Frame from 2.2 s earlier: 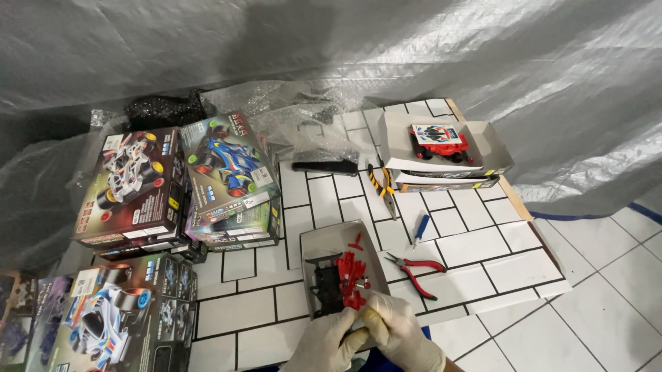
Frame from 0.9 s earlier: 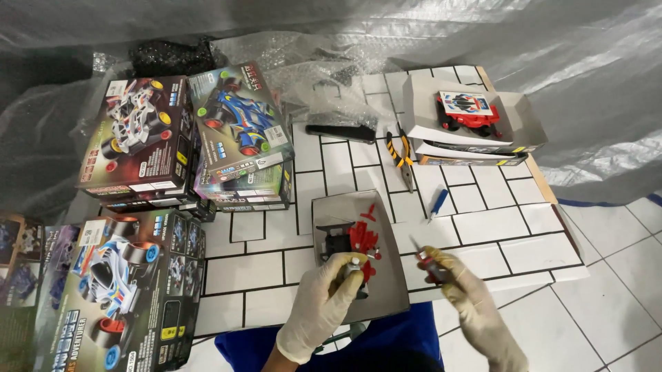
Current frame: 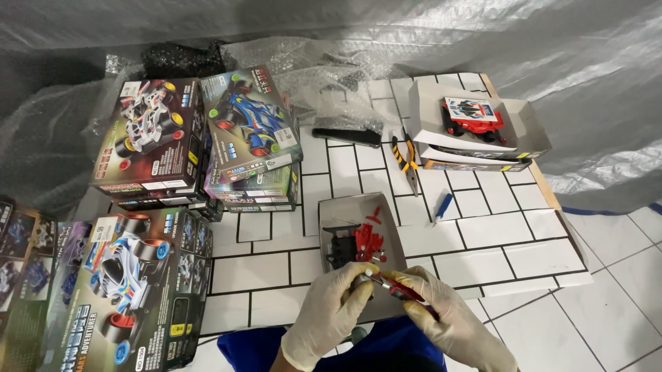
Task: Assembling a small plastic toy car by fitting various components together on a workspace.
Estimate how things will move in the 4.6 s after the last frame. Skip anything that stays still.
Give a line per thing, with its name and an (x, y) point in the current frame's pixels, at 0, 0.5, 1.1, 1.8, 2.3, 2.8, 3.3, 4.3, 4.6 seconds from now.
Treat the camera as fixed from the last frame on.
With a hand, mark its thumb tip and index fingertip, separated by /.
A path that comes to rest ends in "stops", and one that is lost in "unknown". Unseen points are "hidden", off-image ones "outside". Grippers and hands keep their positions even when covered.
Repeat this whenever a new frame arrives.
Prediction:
right hand: (406, 301)/(384, 279) (400, 297)/(391, 287) (401, 295)/(385, 287) (398, 293)/(393, 274) (404, 293)/(385, 292) (402, 292)/(386, 285) (394, 294)/(388, 270) (400, 292)/(383, 281) (394, 289)/(378, 273)

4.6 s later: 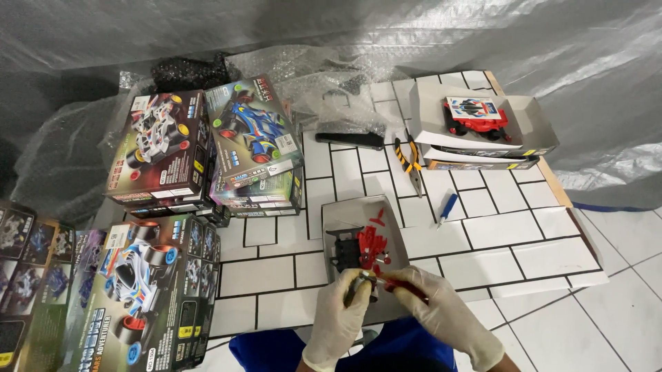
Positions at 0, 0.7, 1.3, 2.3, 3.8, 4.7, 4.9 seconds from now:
red-handled pliers: (397, 283) (451, 255) (441, 254) stops
black toy car chassis: (346, 251) (346, 251) (346, 251) (341, 253) (356, 255) (361, 250) (364, 253)
left hand: (369, 284)/(371, 276) (387, 268)/(380, 275) (382, 288)/(379, 245) (347, 274)/(350, 243) (349, 278)/(346, 269) (358, 276)/(363, 270) (369, 288)/(352, 259)
right hand: (396, 291)/(380, 275) (450, 266)/(458, 244) (381, 279)/(377, 272) (407, 267)/(412, 271) (356, 269)/(352, 261) (363, 271)/(358, 260) (371, 270)/(370, 257)

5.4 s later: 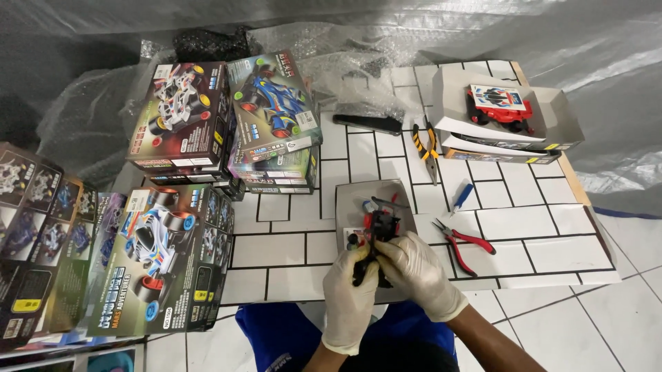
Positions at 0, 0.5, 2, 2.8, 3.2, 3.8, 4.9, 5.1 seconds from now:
black toy car chassis: (379, 231) (353, 229) (357, 229) (373, 235) (369, 231) stops
black wheel with metal axle: hidden hidden (402, 248) (339, 270) (353, 272) (318, 305) (349, 268) (346, 268)
left hand: (373, 264)/(370, 252) (354, 259)/(345, 243) (386, 253)/(385, 239) (350, 276)/(356, 243) (369, 276)/(361, 231) (333, 297)/(315, 310) (364, 266)/(363, 262) (361, 263)/(361, 262)
right hand: (379, 252)/(380, 241) (401, 241)/(395, 222) (383, 246)/(379, 245) (403, 236)/(395, 230) (381, 269)/(359, 258) (434, 246)/(418, 251) (369, 265)/(368, 253) (368, 266)/(370, 252)

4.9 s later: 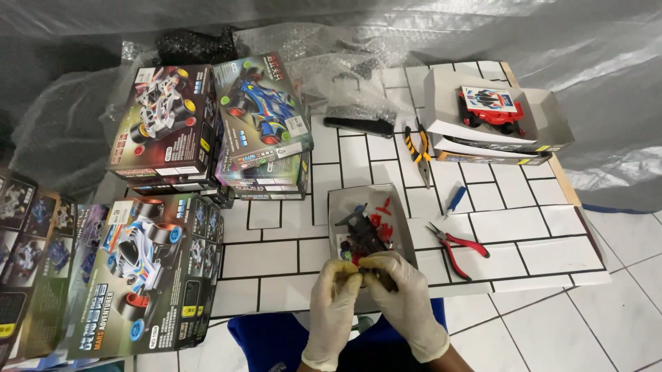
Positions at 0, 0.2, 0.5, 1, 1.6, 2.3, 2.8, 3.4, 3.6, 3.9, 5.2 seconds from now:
black wheel with metal axle: (343, 279) (340, 279) (341, 282) (348, 266) (359, 273) (351, 278) (345, 276) (355, 263) (355, 268) (349, 267) (352, 254)
left hand: (358, 276)/(357, 272) (355, 274)/(355, 273) (357, 275)/(358, 272) (358, 265)/(356, 256) (369, 275)/(371, 266) (366, 277)/(366, 271) (361, 276)/(359, 273) (371, 258)/(369, 253) (371, 265)/(367, 261) (363, 259)/(357, 257) (375, 255)/(368, 241)
right hand: (363, 275)/(362, 264) (362, 276)/(364, 263) (365, 277)/(368, 268) (368, 270)/(365, 252) (371, 275)/(374, 249) (369, 282)/(372, 266) (366, 277)/(368, 266) (378, 258)/(382, 255) (375, 266)/(377, 258) (369, 265)/(365, 254) (382, 241)/(393, 229)

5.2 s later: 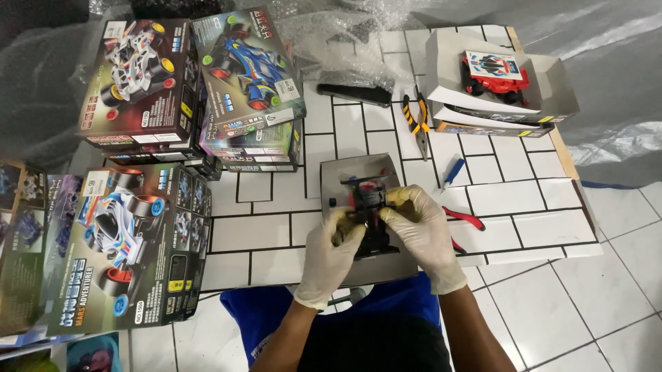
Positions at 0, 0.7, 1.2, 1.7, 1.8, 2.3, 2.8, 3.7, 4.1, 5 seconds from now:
black toy car chassis: (369, 212) (371, 208) (371, 206) (368, 204) (365, 202) (365, 203) (352, 200) (354, 199) (357, 201) (345, 206)
left hand: (368, 227)/(361, 213) (364, 221)/(367, 222) (364, 216)/(370, 215) (357, 211)/(363, 218) (355, 206)/(361, 207) (356, 199)/(361, 207) (341, 206)/(347, 201) (348, 208)/(352, 199) (349, 210)/(349, 200) (356, 220)/(339, 201)
right hand: (376, 213)/(387, 200) (364, 246)/(363, 234) (371, 235)/(368, 228) (359, 234)/(364, 226) (367, 240)/(367, 230) (372, 224)/(371, 223) (379, 224)/(381, 208) (360, 221)/(357, 219) (358, 230)/(357, 223) (367, 216)/(375, 203)

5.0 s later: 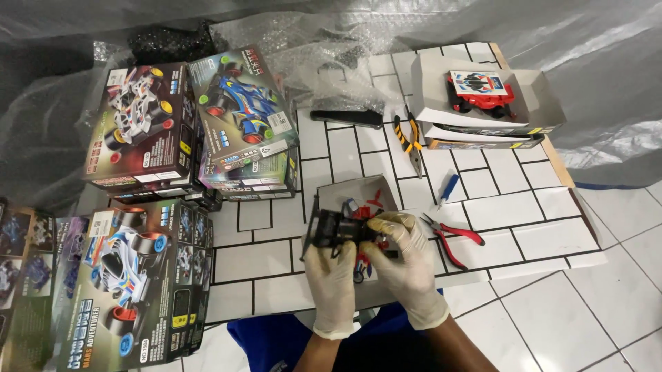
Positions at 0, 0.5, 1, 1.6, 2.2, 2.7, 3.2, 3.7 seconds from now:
black toy car chassis: (341, 229) (344, 241) (352, 250) (353, 251) (329, 232) (346, 226) (359, 229) (348, 235)
left hand: (354, 243)/(337, 224) (362, 256)/(343, 235) (366, 252)/(353, 240) (362, 244)/(350, 244) (343, 235)/(342, 230) (346, 226)/(330, 205) (362, 253)/(347, 234) (339, 242)/(332, 223)
right hand: (365, 238)/(371, 225) (365, 240)/(371, 229) (371, 238)/(372, 231) (369, 238)/(369, 245) (394, 232)/(392, 213) (388, 236)/(388, 223) (393, 244)/(404, 247) (394, 238)/(392, 234)

